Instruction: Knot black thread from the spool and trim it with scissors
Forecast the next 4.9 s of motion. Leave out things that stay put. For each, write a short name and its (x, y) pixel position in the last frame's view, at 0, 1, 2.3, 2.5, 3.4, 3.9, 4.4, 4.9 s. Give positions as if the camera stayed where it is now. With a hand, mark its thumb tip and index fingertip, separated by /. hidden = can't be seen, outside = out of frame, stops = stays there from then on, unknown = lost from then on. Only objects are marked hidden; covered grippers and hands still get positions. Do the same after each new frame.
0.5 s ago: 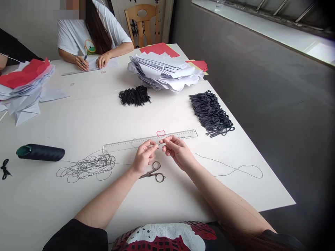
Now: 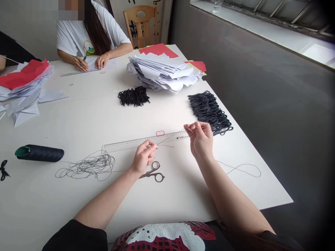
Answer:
length of black thread: (169, 138) (159, 147) (159, 146) (161, 143) (163, 144) (167, 142) stops
left hand: (157, 145)/(154, 149) (157, 144)/(153, 150) (157, 145)/(154, 151) (157, 145)/(154, 151) (162, 148)/(165, 147) (164, 151)/(164, 154) stops
right hand: (197, 120)/(198, 126) (159, 146)/(161, 149) (160, 145)/(161, 148) (165, 140)/(167, 144) (167, 147)/(163, 149) (177, 135)/(173, 137) (178, 132)/(176, 130) (162, 175)/(158, 175)

